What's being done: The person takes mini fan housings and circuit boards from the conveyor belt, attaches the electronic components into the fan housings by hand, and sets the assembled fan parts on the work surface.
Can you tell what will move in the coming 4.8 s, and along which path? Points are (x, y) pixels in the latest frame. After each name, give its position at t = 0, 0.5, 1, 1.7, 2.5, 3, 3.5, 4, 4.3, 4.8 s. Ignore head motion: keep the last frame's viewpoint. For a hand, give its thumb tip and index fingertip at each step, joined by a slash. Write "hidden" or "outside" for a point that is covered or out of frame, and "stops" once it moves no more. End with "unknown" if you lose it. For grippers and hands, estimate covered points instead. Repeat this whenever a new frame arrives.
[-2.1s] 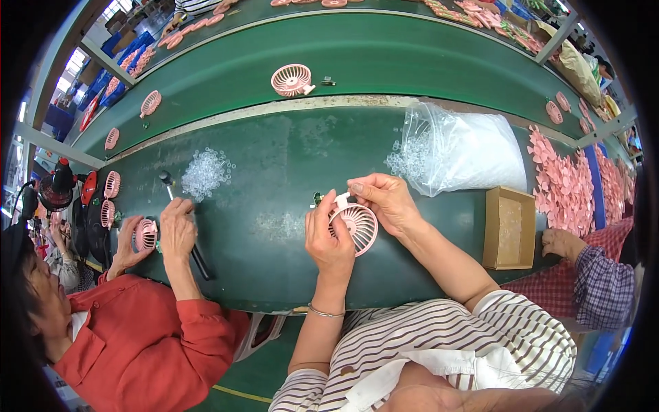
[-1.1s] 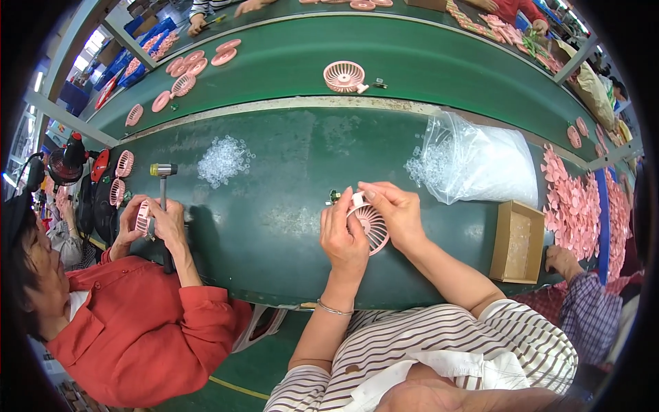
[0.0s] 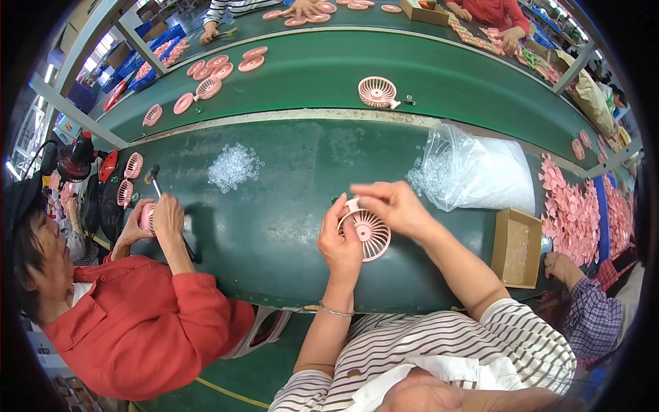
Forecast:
pink fan housing with circuit board: (366, 234) (369, 237) (378, 242) (377, 127) (438, 75) stops
left hand: (348, 219)/(345, 197) (350, 219)/(351, 199) (361, 219)/(347, 198) (339, 120)/(328, 108) (384, 137)/(386, 132) (398, 178)/(397, 175) (392, 216)/(393, 214) (388, 217)/(394, 221) (391, 220)/(400, 221) (291, 109)/(289, 100)
right hand: (367, 199)/(358, 189) (369, 205)/(366, 201) (380, 196)/(373, 191) (404, 230)/(395, 228) (399, 244)/(392, 240) (391, 236)/(383, 235) (402, 220)/(399, 209) (399, 221)/(398, 211) (403, 218)/(403, 209) (399, 227)/(393, 220)

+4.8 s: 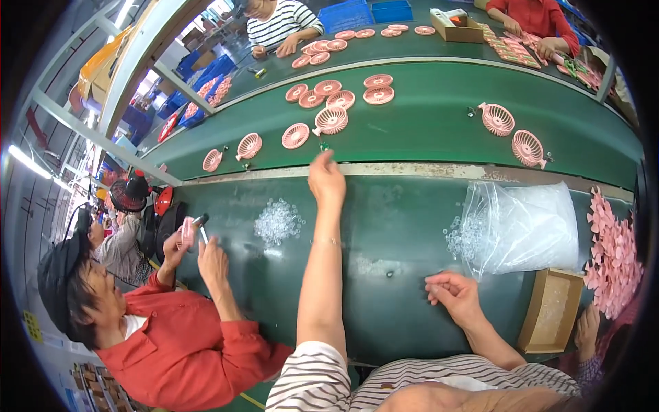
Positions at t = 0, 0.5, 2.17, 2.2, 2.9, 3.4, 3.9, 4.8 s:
pink fan housing with circuit board: (331, 119) (360, 121) (363, 314) (366, 314) (388, 340) (424, 314) (425, 313) (418, 314)
left hand: (330, 163)/(327, 153) (343, 131)/(341, 132) (386, 275)/(364, 270) (386, 278)/(363, 274) (384, 315)/(376, 308) (417, 279)/(420, 267) (418, 282)/(417, 274) (416, 282)/(415, 275)
right hand: (431, 288)/(427, 281) (425, 297)/(422, 288) (433, 277)/(432, 273) (435, 276)/(433, 272) (427, 281)/(424, 275) (441, 274)/(439, 267) (436, 281)/(436, 272) (428, 286)/(422, 272)

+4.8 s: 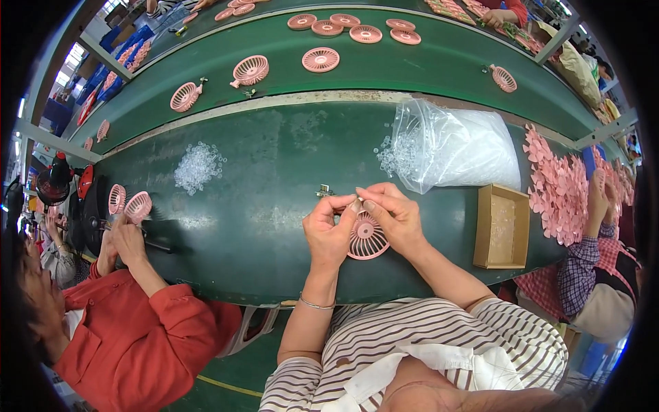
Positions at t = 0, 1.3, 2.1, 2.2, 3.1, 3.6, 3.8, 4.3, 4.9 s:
pink fan housing with circuit board: (364, 234) (354, 228) stops
pink fan housing with circuit board: (250, 70) (250, 70) (298, 58) (305, 58) (297, 148) stops
left hand: (354, 204)/(352, 197) (335, 200)/(331, 199) (319, 200)/(322, 195) (317, 200)/(322, 192) (343, 207)/(331, 190) (338, 200)/(328, 188) (337, 200)/(329, 188) (342, 202)/(332, 190) (348, 206)/(336, 192)
right hand: (368, 205)/(360, 191) (356, 221)/(355, 198) (314, 74)/(313, 67) (318, 69)/(315, 66) (353, 193)/(353, 194) (379, 143)/(380, 140) (380, 148)/(382, 147) (373, 169)/(371, 167) (361, 181)/(357, 177)

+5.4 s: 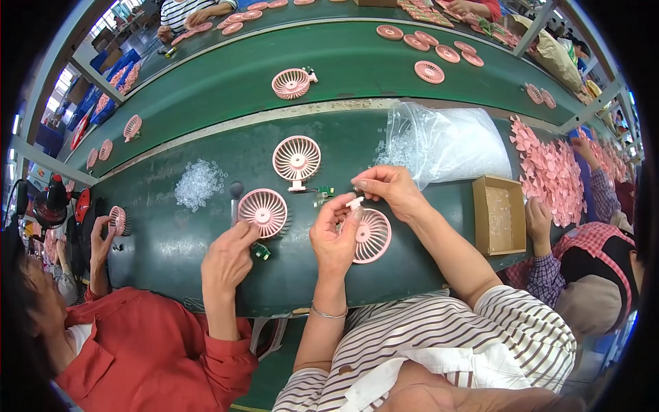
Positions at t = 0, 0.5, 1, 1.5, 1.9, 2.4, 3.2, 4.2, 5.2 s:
pink fan housing with circuit board: (367, 235) (361, 236) (360, 233) (363, 231) (360, 228) (376, 231) (364, 220) (378, 220) (372, 219)
left hand: (357, 211)/(349, 196) (349, 206)/(345, 199) (340, 204)/(332, 190) (350, 209)/(340, 200) (347, 209)/(338, 200) (352, 215)/(341, 203) (352, 206)/(342, 197) (348, 203)/(340, 191) (353, 205)/(345, 195)
right hand: (359, 184)/(356, 182) (354, 195)/(350, 193) (359, 186)/(355, 183) (358, 191)/(353, 190) (356, 191)/(346, 194) (358, 198)/(352, 199) (370, 210)/(358, 187) (371, 191)/(354, 178) (376, 200)/(366, 177)

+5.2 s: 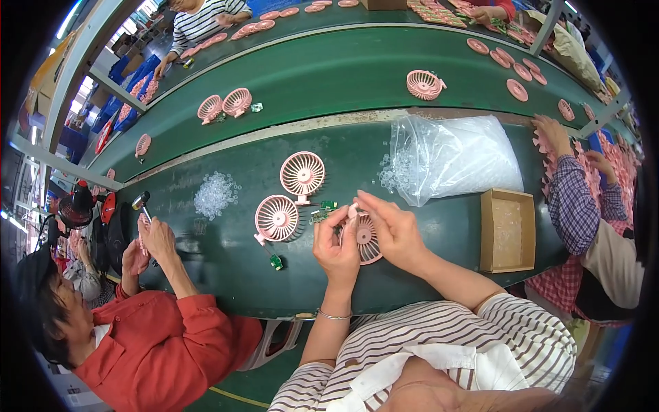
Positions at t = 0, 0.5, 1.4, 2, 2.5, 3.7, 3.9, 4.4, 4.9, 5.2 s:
pink fan housing with circuit board: (364, 237) (359, 244) (385, 237) (393, 71) (479, 111) stops
pink fan housing with circuit board: (277, 218) (277, 218) (277, 218) (277, 218) (277, 218) (330, 238) (325, 241) (324, 246) (344, 252) (343, 252)
left hand: (354, 220)/(346, 210) (347, 221)/(339, 211) (372, 213)/(360, 197) (378, 69)/(356, 61) (245, 162)/(239, 156) (324, 272)/(318, 256) (309, 271)/(313, 250) (350, 260)/(357, 242) (339, 243)/(337, 220) (344, 246)/(347, 221)
right hand: (374, 216)/(364, 194) (370, 214)/(357, 197) (378, 198)/(370, 193) (396, 216)/(382, 213) (384, 219)/(376, 216) (484, 270)/(483, 265) (486, 269)/(483, 265) (483, 268)/(482, 265) (480, 266)/(474, 257) (469, 275)/(462, 261)

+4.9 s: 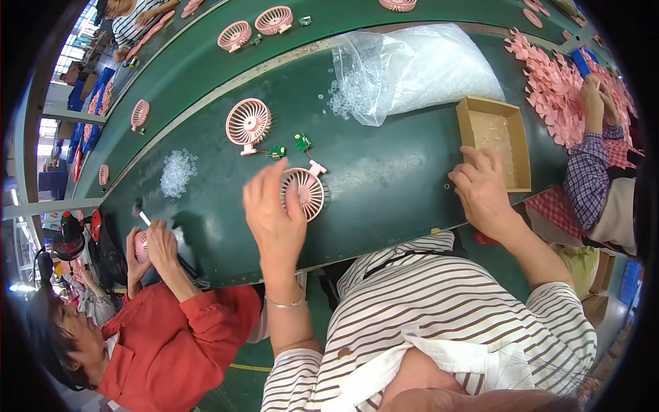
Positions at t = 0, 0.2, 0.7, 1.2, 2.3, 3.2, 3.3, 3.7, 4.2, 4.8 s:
pink fan housing with circuit board: (301, 195) (304, 196) (339, 201) (352, 178) (354, 177) (352, 180) (353, 180) (351, 180) (340, 177) (355, 187)
left hand: (295, 187)/(285, 162) (305, 190)/(302, 161) (321, 183)/(315, 164) (335, 164)/(323, 141) (337, 167)/(329, 141) (338, 167)/(328, 144) (338, 167)/(328, 143) (334, 167)/(331, 142) (331, 165)/(326, 143) (331, 171)/(325, 159)
right hand: (469, 187)/(459, 178) (458, 200)/(446, 184) (458, 194)/(449, 185) (374, 137)/(367, 130) (350, 140)/(344, 133) (348, 141)/(343, 137) (348, 143)/(343, 139) (348, 143)/(343, 139) (345, 161)/(333, 144) (343, 157)/(340, 152)

